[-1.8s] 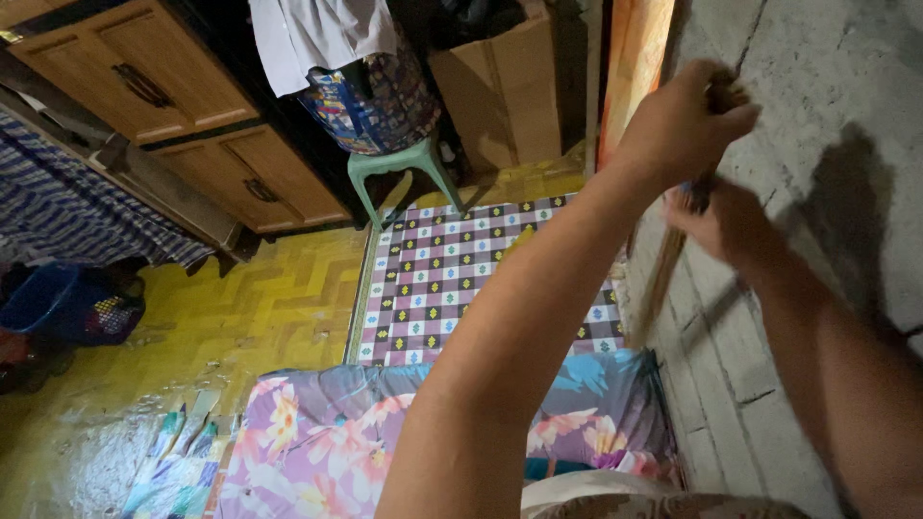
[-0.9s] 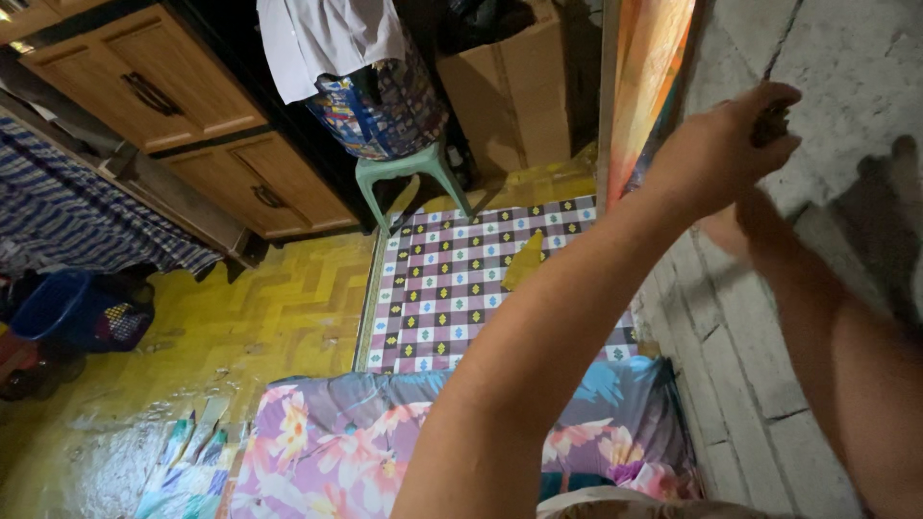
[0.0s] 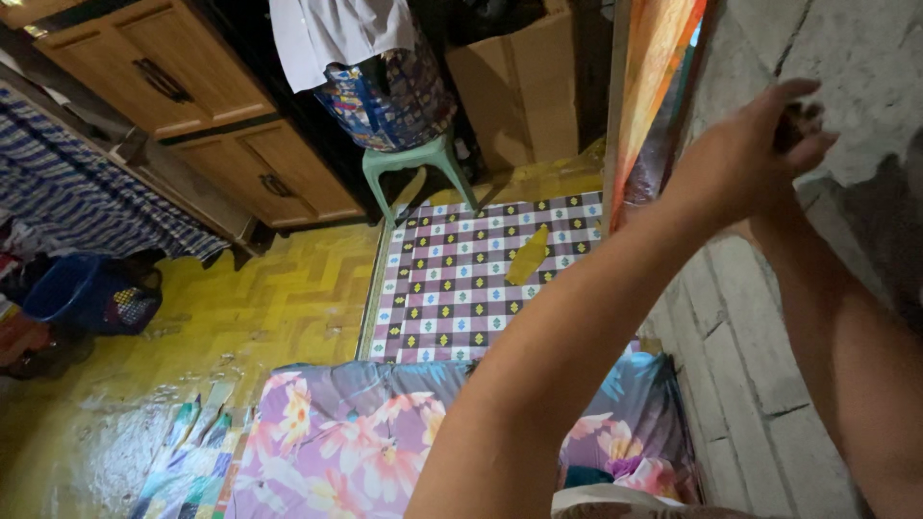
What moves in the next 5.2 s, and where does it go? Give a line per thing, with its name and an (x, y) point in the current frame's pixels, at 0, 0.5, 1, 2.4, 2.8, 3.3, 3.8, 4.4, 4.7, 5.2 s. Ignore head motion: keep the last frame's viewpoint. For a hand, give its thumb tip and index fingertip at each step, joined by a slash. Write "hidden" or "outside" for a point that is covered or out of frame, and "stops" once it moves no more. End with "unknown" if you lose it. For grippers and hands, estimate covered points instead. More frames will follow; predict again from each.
brown stick broom: (792, 127) (696, 354) (789, 167) (749, 348) (802, 211) (735, 323) (802, 232) (734, 370) (779, 256) (772, 219)
left hand: (828, 146)/(805, 90) (730, 270)/(705, 235) (805, 194)/(783, 148) (804, 228)/(757, 238) (817, 238)/(787, 209) (816, 191)/(775, 194) (831, 259)/(796, 221) (784, 246)/(758, 257) (806, 277)/(772, 243) (809, 240)/(759, 224)
right hand: (773, 136)/(740, 119) (685, 322)/(691, 317) (709, 215)/(717, 176) (738, 316)/(758, 316) (752, 249)/(761, 227) (728, 280)/(754, 260) (748, 247)/(757, 223) (717, 323)/(726, 323) (733, 288)/(745, 261) (684, 294)/(691, 265)

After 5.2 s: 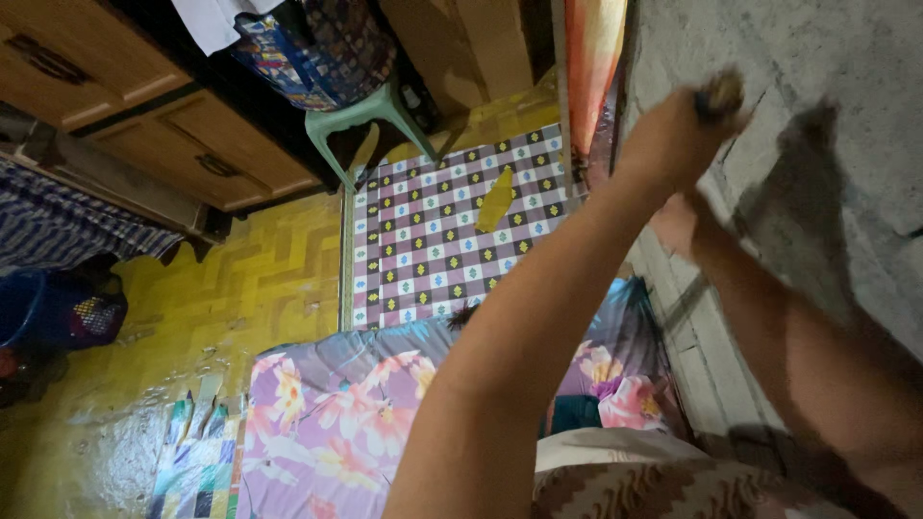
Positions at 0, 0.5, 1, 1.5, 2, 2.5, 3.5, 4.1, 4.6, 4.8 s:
brown stick broom: (714, 104) (695, 151) (671, 256) (726, 110) (657, 215) (745, 128) (736, 123) (662, 262) (693, 112) (687, 40)
left hand: (749, 118)/(700, 111) (719, 174)/(689, 142) (709, 114)/(688, 138) (761, 124)/(712, 92) (738, 84)/(704, 86) (758, 149)/(733, 98) (742, 137)/(721, 98) (686, 159)/(656, 150) (695, 126)/(678, 90) (711, 57)/(676, 34)
right hand: (636, 201)/(640, 170) (672, 162)/(678, 153) (651, 221)/(665, 205) (668, 144)/(661, 131) (652, 177)/(665, 143) (681, 138)/(691, 112) (676, 141)/(679, 114) (651, 239)/(659, 224) (650, 146)/(657, 111) (642, 137)/(660, 109)

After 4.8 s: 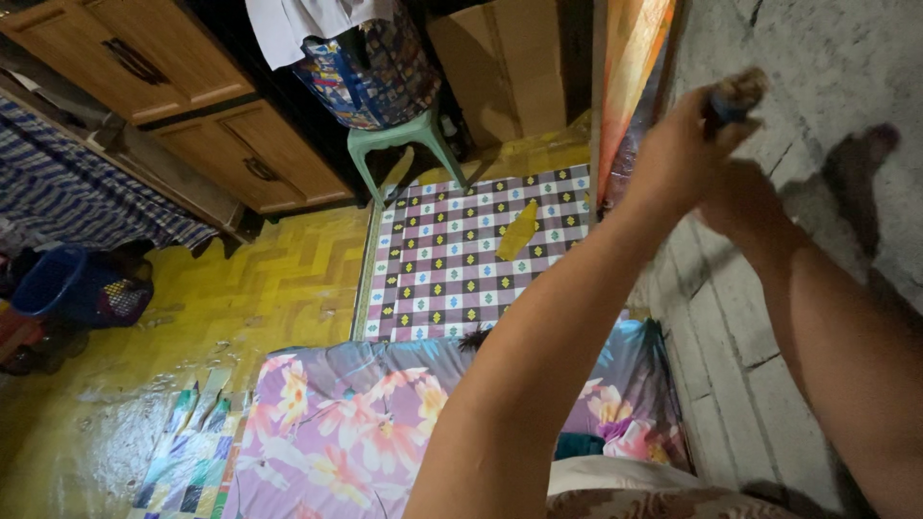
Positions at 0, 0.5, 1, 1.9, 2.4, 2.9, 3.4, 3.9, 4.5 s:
brown stick broom: (728, 107) (725, 176) (686, 239) (690, 231) (724, 200) (685, 240) (735, 210) (670, 248) (751, 202)
left hand: (752, 125)/(720, 101) (751, 198)/(715, 164) (754, 129)/(712, 123) (771, 126)/(735, 107) (754, 228)/(716, 187) (772, 118)/(734, 122) (755, 238)/(728, 191) (720, 143)/(680, 132) (744, 214)/(743, 174)
right hand: (676, 190)/(695, 165) (693, 222)/(707, 209) (680, 214)/(695, 205) (690, 194)/(704, 174) (696, 221)/(703, 198) (685, 210)/(702, 198) (689, 212)/(693, 191) (662, 225)/(678, 215) (694, 202)/(692, 180)

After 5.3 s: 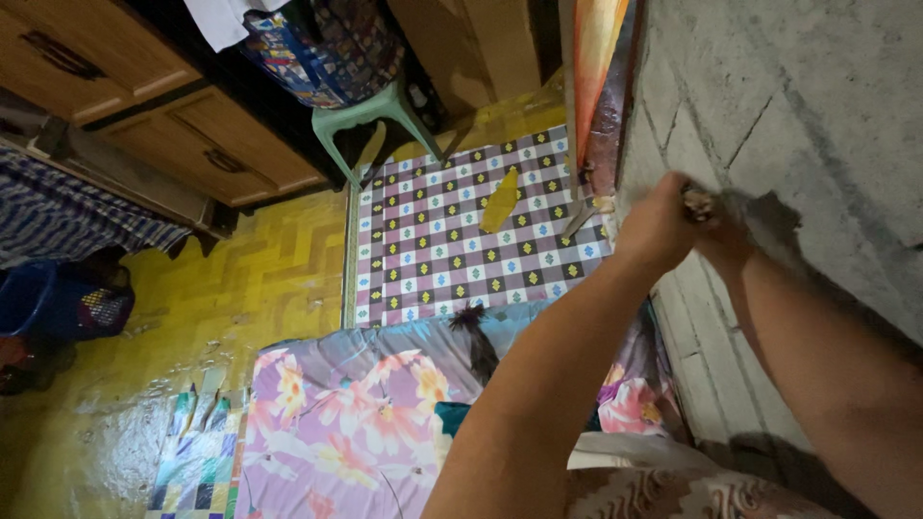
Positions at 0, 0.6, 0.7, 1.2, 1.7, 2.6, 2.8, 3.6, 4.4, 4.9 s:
brown stick broom: (698, 203) (679, 274) (683, 266) (749, 70) (668, 272) (672, 266) (689, 154) (664, 253) (656, 226) (671, 72)
left hand: (712, 220)/(687, 188) (707, 155)/(667, 143) (719, 187)/(682, 164) (760, 94)/(740, 42) (711, 194)/(671, 174) (682, 163)/(649, 145) (712, 173)/(686, 140) (668, 171)/(636, 153) (660, 119)/(625, 111) (689, 90)/(659, 45)
right hand: (658, 215)/(663, 207) (654, 237)/(669, 233) (663, 228)/(673, 223) (679, 128)/(685, 108) (655, 243)/(662, 234) (653, 241)/(665, 229) (656, 196)/(666, 184) (649, 227)/(658, 220) (636, 198)/(651, 184) (640, 111)/(645, 90)

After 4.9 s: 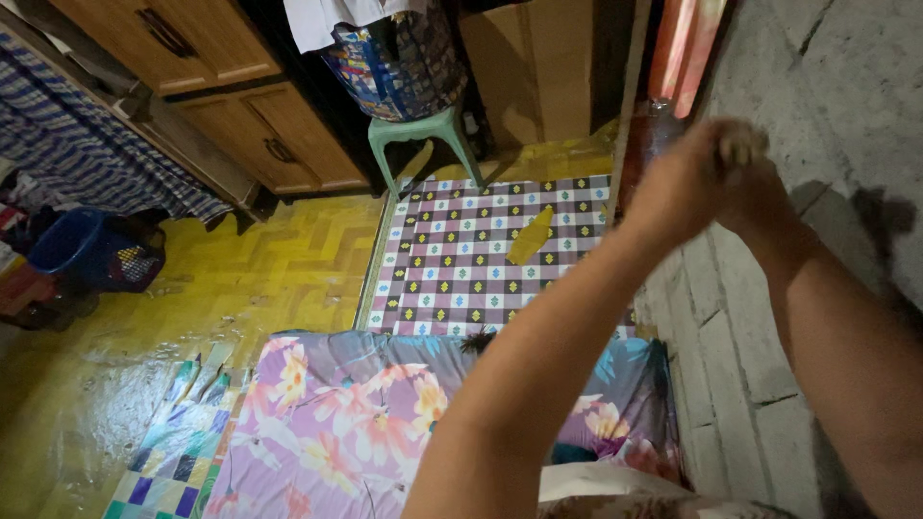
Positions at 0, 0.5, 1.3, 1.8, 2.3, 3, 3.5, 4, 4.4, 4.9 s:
brown stick broom: (736, 154) (684, 265) (505, 195) (489, 234) (451, 226) (406, 223) (438, 255) (410, 221) (468, 283) (407, 241)
left hand: (755, 175)/(731, 130) (717, 186)/(685, 167) (507, 201)/(494, 185) (486, 226)/(472, 224) (441, 219)/(433, 216) (403, 214)/(389, 208) (443, 247)/(430, 247) (417, 209)/(402, 209) (441, 251)/(433, 253) (416, 231)/(398, 228)
right hand: (697, 183)/(704, 164) (686, 249)/(692, 239) (485, 220)/(491, 206) (496, 258)/(499, 244) (444, 243)/(445, 240) (414, 225)/(415, 236) (444, 274)/(446, 276) (422, 250)/(416, 245) (442, 282)/(437, 280) (414, 264)/(409, 263)

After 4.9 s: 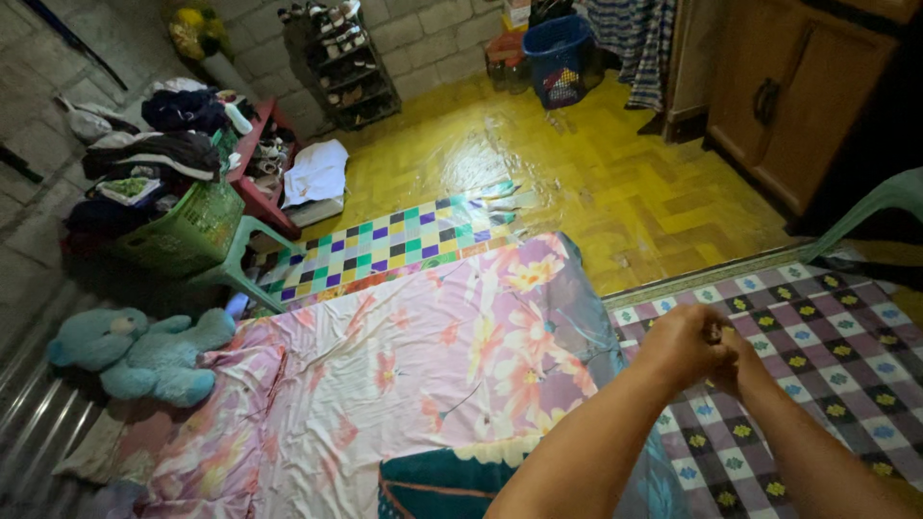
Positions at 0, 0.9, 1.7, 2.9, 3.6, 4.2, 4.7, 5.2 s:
brown stick broom: (712, 336) (688, 327) (733, 458) (743, 420) (754, 492) (725, 348) (692, 388) (628, 261)
left hand: (730, 356)/(719, 326) (711, 330)/(692, 319) (732, 381)/(717, 367) (771, 364)/(746, 344) (742, 413)/(721, 411) (736, 351)/(725, 332) (712, 331)/(685, 328) (632, 256)/(626, 241)
right hand: (688, 352)/(687, 344) (675, 355)/(671, 346) (705, 401)/(708, 403) (722, 363)/(715, 367) (705, 443)/(718, 438) (697, 334)/(689, 330) (681, 342)/(682, 348) (624, 252)/(616, 254)

